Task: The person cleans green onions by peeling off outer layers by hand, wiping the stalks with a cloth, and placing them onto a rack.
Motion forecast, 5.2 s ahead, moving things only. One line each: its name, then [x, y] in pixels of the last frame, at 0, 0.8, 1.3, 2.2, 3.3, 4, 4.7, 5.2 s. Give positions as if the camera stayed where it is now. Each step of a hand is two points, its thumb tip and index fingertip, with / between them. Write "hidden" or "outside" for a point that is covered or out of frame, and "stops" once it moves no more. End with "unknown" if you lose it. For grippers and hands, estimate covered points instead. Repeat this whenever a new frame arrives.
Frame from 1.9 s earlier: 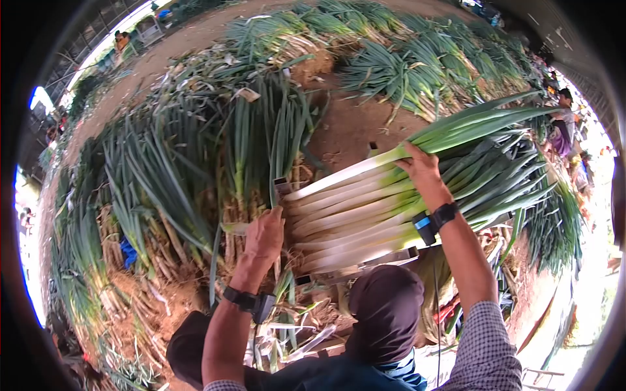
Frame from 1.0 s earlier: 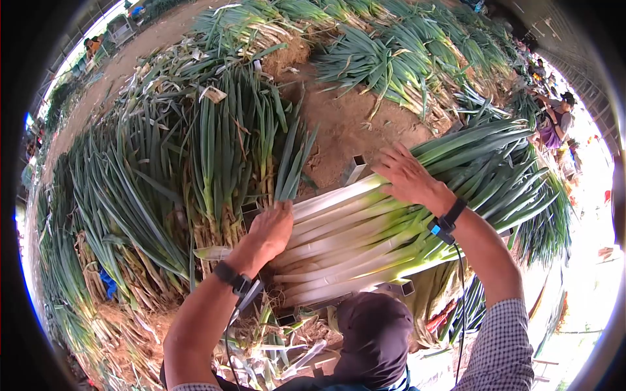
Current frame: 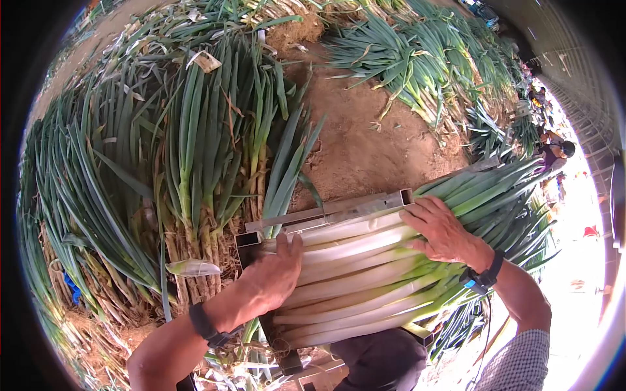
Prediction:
peeled green onion: [406, 232] [408, 239] [407, 208] [405, 201] [409, 200] [394, 196] [392, 185] [392, 185]
left hand: [280, 271]/[291, 240] [289, 273]/[295, 243] [295, 254]/[289, 247] [289, 248]/[296, 226] [288, 258]/[284, 222] [199, 311]/[183, 276] [202, 382]/[192, 365] outside/[169, 378]
right hand: [407, 237]/[412, 220] [409, 233]/[406, 212] [414, 221]/[415, 207] [416, 208]/[424, 193] [471, 173]/[467, 169] [470, 179]/[467, 170] [472, 192]/[472, 179] [497, 189]/[495, 173]

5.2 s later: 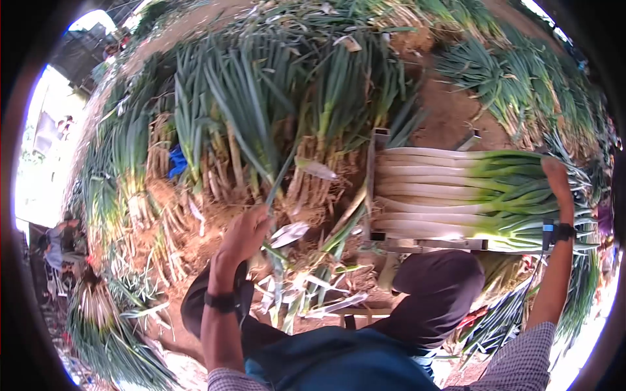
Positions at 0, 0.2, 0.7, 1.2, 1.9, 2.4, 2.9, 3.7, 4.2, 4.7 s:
green onion with long leaves: [358, 200] [358, 200] [358, 200] [360, 190] [333, 143] [308, 147] [335, 119] [305, 145] [352, 126] [370, 107]
left hand: [269, 221]/[266, 212] [265, 198]/[267, 195] [268, 211]/[266, 209] [331, 237]/[331, 240] [283, 182]/[283, 171] [250, 266]/[248, 246] [298, 287]/[291, 274] [292, 184]/[303, 183] [270, 211]/[279, 220] [295, 224]/[272, 207]
right hand: [543, 162]/[544, 155] [523, 117]/[519, 103] [368, 175]/[370, 162] [364, 176]/[368, 161] [316, 208]/[319, 194] [334, 118]/[316, 123] [346, 99]/[341, 94] [302, 152]/[296, 151] [365, 104]/[353, 102] [386, 90]/[376, 88]

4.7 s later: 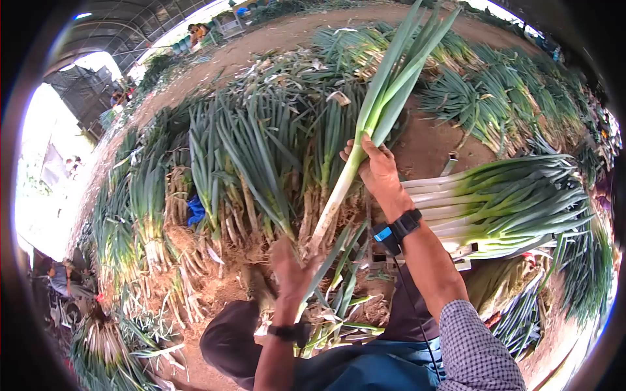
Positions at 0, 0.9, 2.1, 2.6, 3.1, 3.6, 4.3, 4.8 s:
green onion with long leaves: [359, 152] [346, 176] [342, 190] [341, 187] [364, 171] [393, 162] [403, 153] [385, 162]
left hand: [308, 250]/[289, 237] [319, 253]/[314, 247] [325, 246]/[314, 238] [318, 253]/[317, 250] [280, 263]/[285, 269] [282, 301]/[276, 299] [309, 302]/[311, 303] [307, 269]/[299, 261]
right hand: [366, 136]/[360, 136] [342, 156]/[347, 152] [335, 167]/[344, 166] [331, 171]/[342, 166] [361, 149]/[365, 147] [403, 131]/[403, 127] [423, 126]/[421, 119] [417, 124]/[393, 130]

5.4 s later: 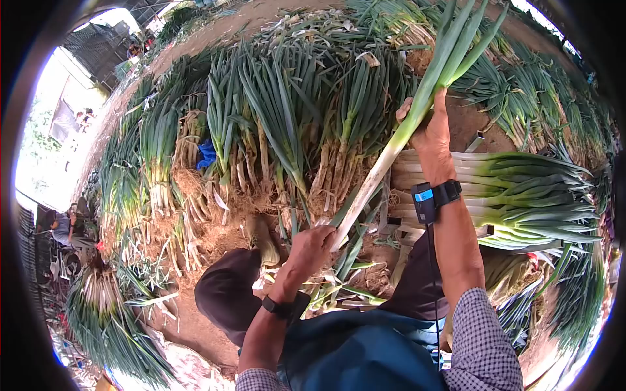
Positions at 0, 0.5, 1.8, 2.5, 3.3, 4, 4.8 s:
green onion with long leaves: [411, 122] [409, 125] [402, 137] [397, 135] [399, 126] [368, 145] [365, 160]
left hand: [333, 235]/[333, 231] [336, 240]/[333, 235] [317, 242]/[324, 250] [329, 243]/[334, 241] [329, 233]/[321, 235] [344, 178]/[343, 185] [342, 208]/[354, 210]
right hand: [446, 88]/[418, 94] [433, 91]/[416, 95] [452, 92]/[410, 95] [442, 87]/[426, 86] [405, 99]/[407, 99] [372, 123]/[375, 116] [389, 105]/[377, 104]

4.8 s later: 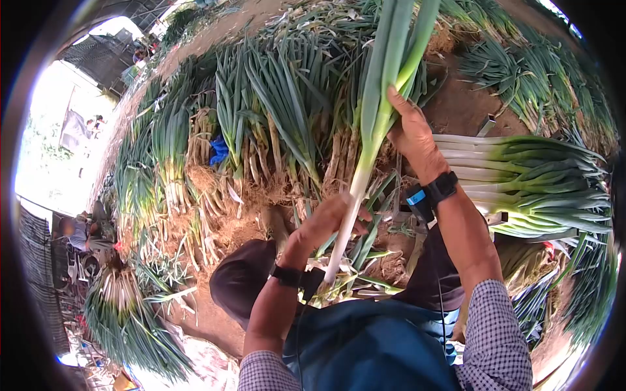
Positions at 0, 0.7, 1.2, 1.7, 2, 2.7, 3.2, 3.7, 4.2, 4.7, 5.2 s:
green onion with long leaves: [372, 147] [407, 138] [421, 129] [396, 125] [394, 122] [397, 125] [400, 133] [386, 137] [364, 116] [381, 105] [367, 112]
blue cloth: [218, 151] [218, 151] [218, 151] [218, 151] [218, 151] [218, 151] [219, 145] [188, 146] [336, 204] [351, 171] [321, 159]
left hand: [350, 197]/[364, 198] [372, 229]/[364, 225] [380, 231]/[374, 224] [341, 229]/[336, 224] [340, 230]/[347, 242] [219, 184]/[222, 187] [221, 149]/[214, 144] [182, 155]/[184, 152] [330, 197]/[328, 180] [347, 165]/[350, 167] [318, 155]/[316, 141]
right hand: [392, 90]/[380, 90] [463, 81]/[410, 80] [467, 74]/[415, 71] [432, 64]/[407, 74] [413, 71]/[406, 79] [408, 88]/[404, 91] [406, 97]/[408, 95] [397, 101]/[394, 101] [368, 74]/[367, 82] [391, 61]/[390, 68] [378, 67]/[376, 77]

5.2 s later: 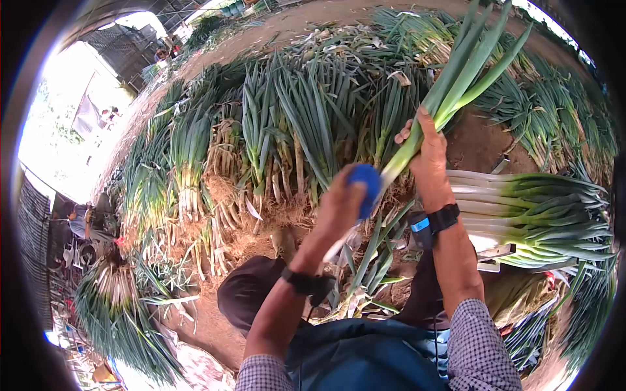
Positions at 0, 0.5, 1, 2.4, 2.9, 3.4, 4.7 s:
green onion with long leaves: [408, 149] [422, 154] [407, 160] [415, 161] [418, 159] [459, 155] [538, 175]
blue cloth: [365, 189] [377, 261] [373, 215] [365, 280] [383, 234] [310, 281] [310, 281]
left hand: [360, 183]/[357, 170] [379, 251]/[375, 240] [374, 185]/[373, 184] [376, 272]/[375, 268] [404, 203]/[394, 200] [372, 251]/[365, 241] [450, 183]/[446, 178]
right hand: [423, 109]/[419, 118] [433, 106]/[429, 113] [418, 119]/[414, 125] [430, 110]/[424, 122] [434, 113]/[429, 123] [515, 126]/[474, 102] [557, 172]/[561, 168]

